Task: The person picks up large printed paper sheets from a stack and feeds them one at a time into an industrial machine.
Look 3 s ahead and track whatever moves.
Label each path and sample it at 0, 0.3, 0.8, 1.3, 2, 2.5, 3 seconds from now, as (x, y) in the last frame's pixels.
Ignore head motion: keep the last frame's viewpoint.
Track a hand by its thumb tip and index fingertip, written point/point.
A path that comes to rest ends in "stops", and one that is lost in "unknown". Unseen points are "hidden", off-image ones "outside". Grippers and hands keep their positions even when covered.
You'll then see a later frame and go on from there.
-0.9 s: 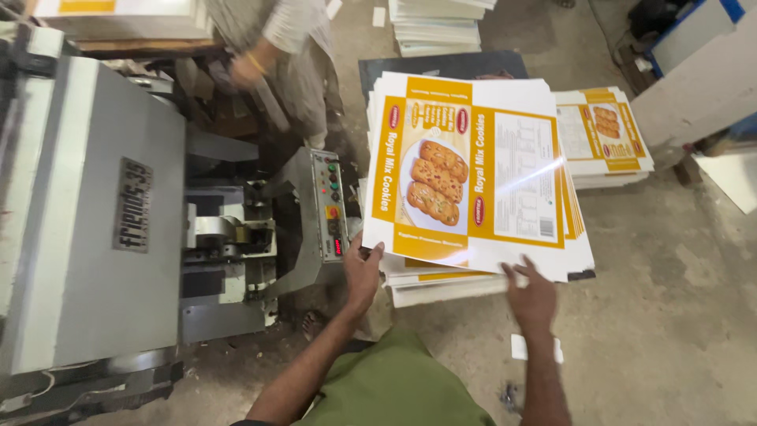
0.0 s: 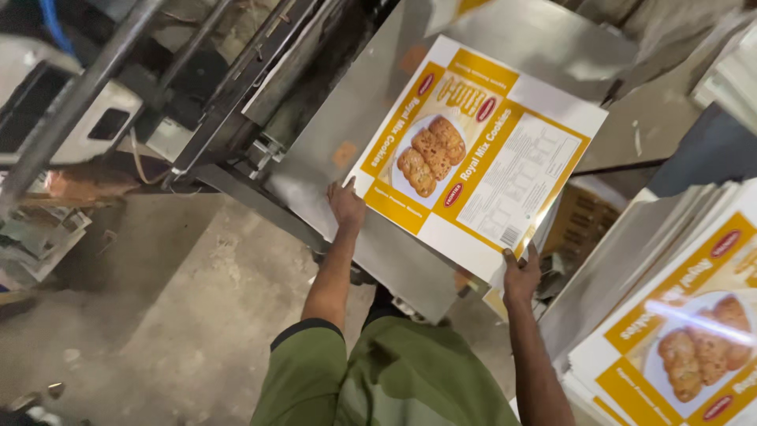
printed cookie box sheet: (716, 343) (716, 343) outside outside (527, 156) (462, 153) hidden
printed cookie box sheet: hidden hidden hidden hidden (718, 336) (718, 336) outside
left hand: (355, 191)/(355, 177) (334, 180)/(327, 176) (428, 171)/(432, 165) (607, 362)/(609, 333) (386, 180)/(388, 165) (337, 178)/(334, 177) (496, 197)/(504, 187)
right hand: (509, 254)/(530, 244) (489, 243)/(500, 231) (710, 401)/(728, 395) outside (563, 255)/(582, 241) (500, 233)/(508, 226) outside

